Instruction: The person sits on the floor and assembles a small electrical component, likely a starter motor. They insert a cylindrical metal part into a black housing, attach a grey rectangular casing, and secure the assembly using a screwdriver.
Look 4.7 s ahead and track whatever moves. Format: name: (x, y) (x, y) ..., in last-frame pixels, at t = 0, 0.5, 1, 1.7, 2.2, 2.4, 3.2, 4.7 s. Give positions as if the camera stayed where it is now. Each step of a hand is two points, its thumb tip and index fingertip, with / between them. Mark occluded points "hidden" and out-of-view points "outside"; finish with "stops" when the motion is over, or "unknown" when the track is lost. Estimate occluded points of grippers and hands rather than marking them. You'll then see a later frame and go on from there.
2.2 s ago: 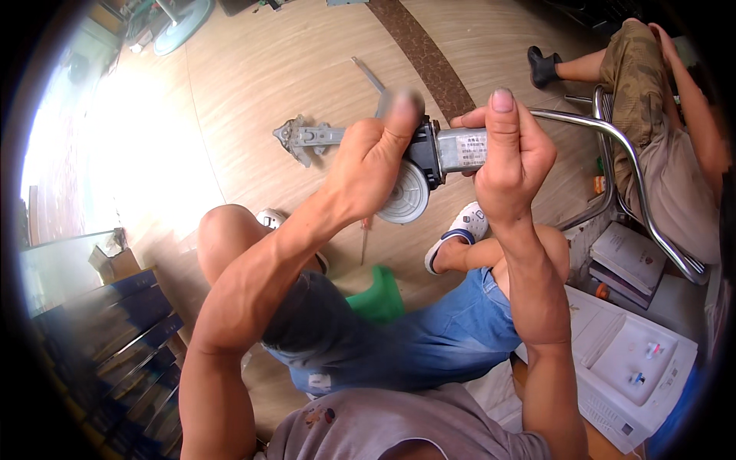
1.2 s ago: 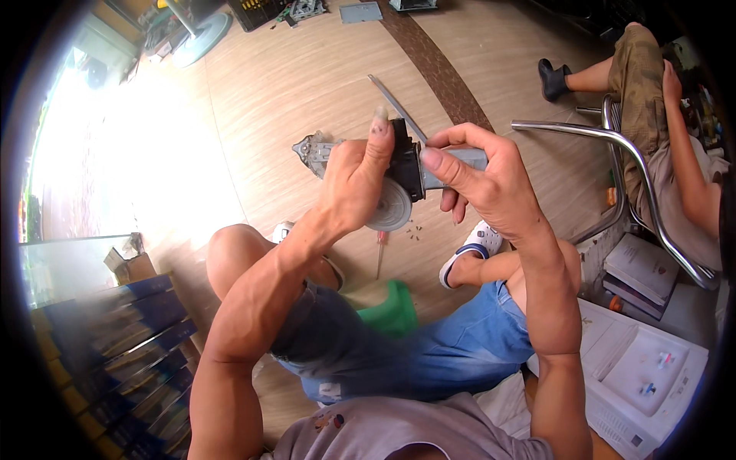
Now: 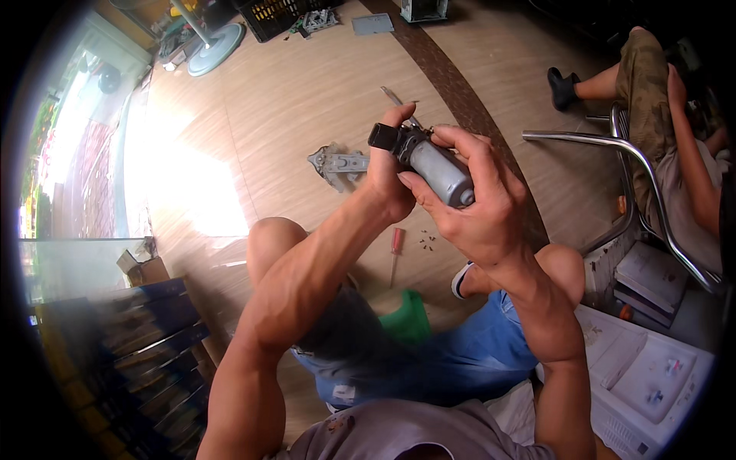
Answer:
grey and black electric motor assembly: (423, 159) (425, 164) (415, 170) (416, 176) (421, 178) (421, 179) (419, 183) (436, 165)
left hand: (405, 101)/(436, 130) (414, 114)/(452, 141) (430, 141)/(451, 130) (414, 131)/(453, 147) (417, 129)/(451, 149) (417, 127)/(453, 147) (407, 128)/(440, 156) (378, 119)/(452, 138)
right hand: (414, 178)/(443, 124) (419, 181)/(438, 121) (421, 177)/(423, 134) (409, 178)/(417, 135) (405, 180)/(418, 135) (404, 178)/(415, 134) (398, 195)/(416, 142) (418, 164)/(447, 126)

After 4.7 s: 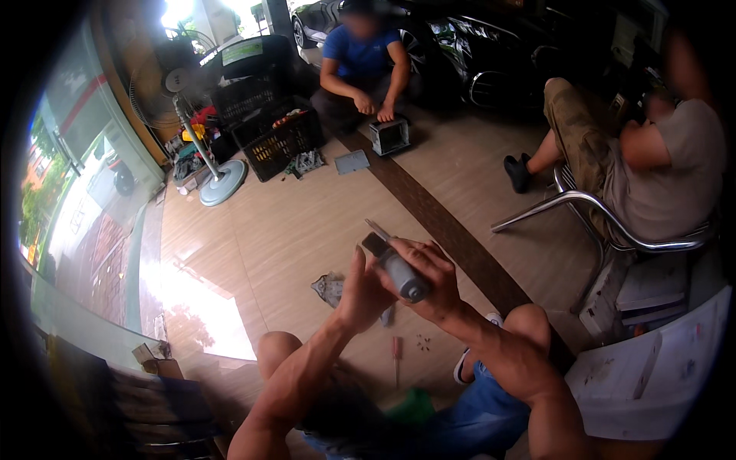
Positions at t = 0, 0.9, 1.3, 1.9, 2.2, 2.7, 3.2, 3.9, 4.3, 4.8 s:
grey and black electric motor assembly: (394, 267) (377, 286) (361, 271) (376, 276) stops
left hand: (352, 243)/(405, 247) (329, 244)/(380, 231) (316, 237)/(364, 216) (334, 239)/(387, 220) (336, 240)/(386, 224) (332, 237)/(379, 223) stops
right hand: (383, 268)/(393, 239) (386, 279)/(370, 240) (398, 276)/(398, 225) (401, 253)/(398, 230) (401, 254)/(399, 234) (395, 251)/(396, 239) (393, 252)/(395, 242) (394, 250)/(396, 237) (394, 251)/(396, 237) (394, 256)/(396, 241)

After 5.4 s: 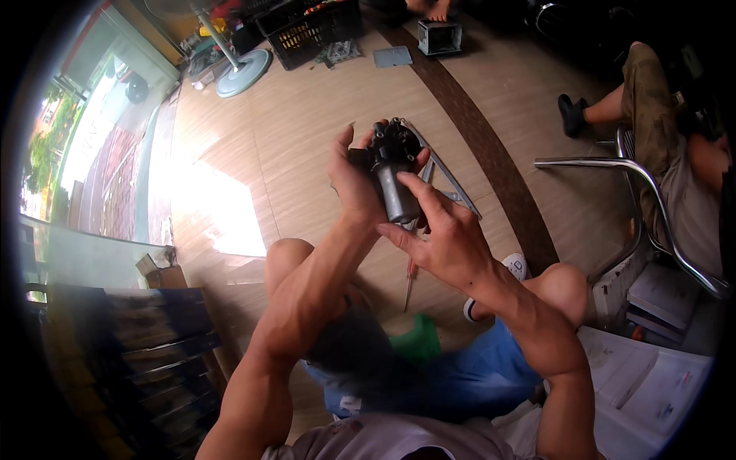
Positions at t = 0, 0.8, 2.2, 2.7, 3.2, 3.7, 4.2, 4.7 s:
grey and black electric motor assembly: (391, 170) (427, 166) (422, 167) (404, 179) (377, 192) (236, 181) (228, 185) (262, 169)
left hand: (346, 125)/(387, 125) (377, 114)/(438, 137) (379, 117)/(416, 149) (367, 118)/(401, 165) (335, 131)/(379, 181) (231, 159)/(253, 172) (228, 167)/(242, 180) (270, 143)/(286, 168)
right hand: (380, 238)/(405, 170) (418, 190)/(446, 153) (405, 193)/(443, 157) (387, 237)/(427, 164) (400, 224)/(428, 175) (480, 221)/(485, 220) (454, 277)/(455, 271) (441, 275)/(444, 272)

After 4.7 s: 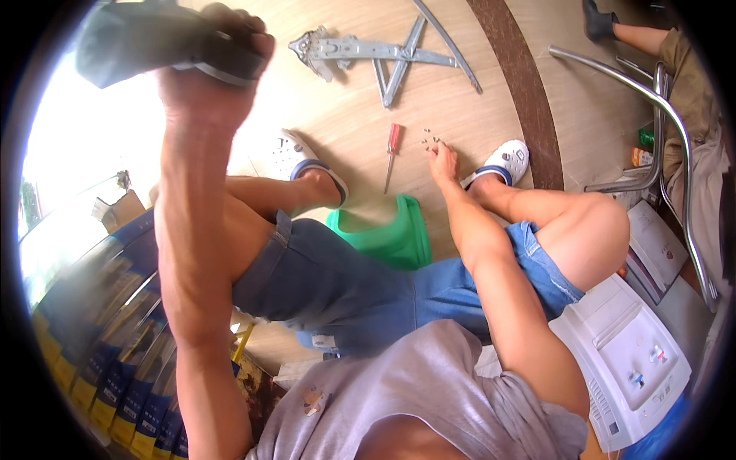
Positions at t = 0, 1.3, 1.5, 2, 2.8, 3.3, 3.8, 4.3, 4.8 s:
grey and black electric motor assembly: (167, 41) (424, 37) (439, 50) (458, 58) (456, 67) (451, 61) (450, 56) (448, 58) (443, 53)
small metal screw: hidden outside outside (469, 15) (463, 24) (460, 15) (456, 12) (457, 15) (446, 10)
left hand: (180, 2)/(202, 27) outside outside outside/(429, 10) outside/(426, 26) outside/(401, 27) outside/(400, 20) outside/(391, 25) outside/(391, 21)
right hand: (430, 151)/(434, 148) outside (487, 1)/outside (489, 24)/(479, 7) (484, 37)/(470, 20) (478, 22)/(475, 23) (473, 16)/(475, 23) (472, 17)/(472, 25) (461, 10)/(462, 16)

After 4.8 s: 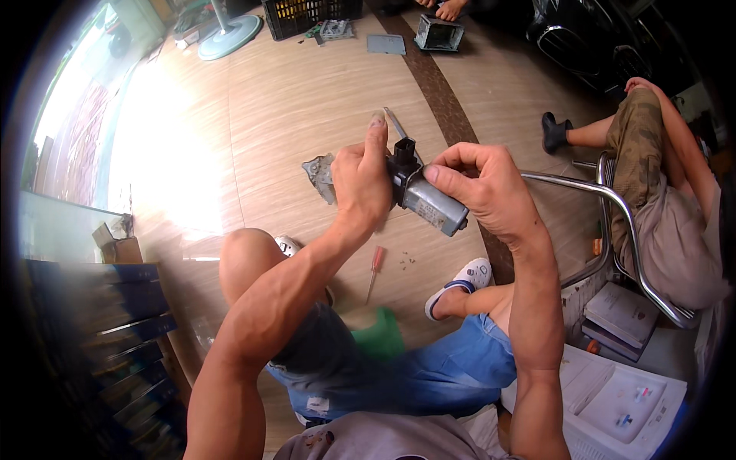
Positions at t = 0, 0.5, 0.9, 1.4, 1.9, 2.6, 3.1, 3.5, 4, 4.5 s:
grey and black electric motor assembly: (417, 193) (414, 190) (415, 194) (414, 192) (409, 194) (265, 119) (316, 133) (339, 147) (346, 153) (398, 161)
small metal screw: (421, 169) (419, 167) (417, 171) (417, 169) (411, 173) hidden hidden hidden (344, 122) (399, 136)
left hand: (373, 118)/(386, 167) (370, 118)/(381, 165) (372, 119)/(383, 167) (372, 118)/(379, 165) (366, 125)/(379, 171) (261, 119)/(282, 117) (299, 109)/(320, 126) (312, 118)/(328, 119) (314, 107)/(330, 115) (351, 114)/(384, 123)
right hand: (429, 170)/(430, 172) (428, 169)/(430, 172) (428, 175)/(428, 173) (426, 170)/(426, 171) (431, 148)/(427, 167) (411, 270)/(414, 269) (403, 271)/(409, 265) (400, 269)/(405, 265) (401, 265)/(404, 263) (463, 194)/(463, 191)

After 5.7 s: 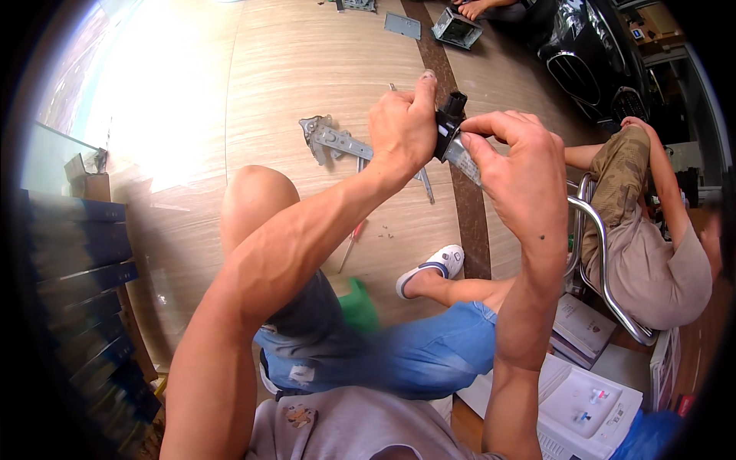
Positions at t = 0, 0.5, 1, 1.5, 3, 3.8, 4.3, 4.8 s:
right hand: (475, 135)/(474, 127) (475, 137)/(475, 127) (479, 136)/(477, 128) (481, 140)/(482, 108) (473, 137)/(478, 93) (471, 130)/(477, 92) (469, 132)/(482, 100) (464, 129)/(472, 102)

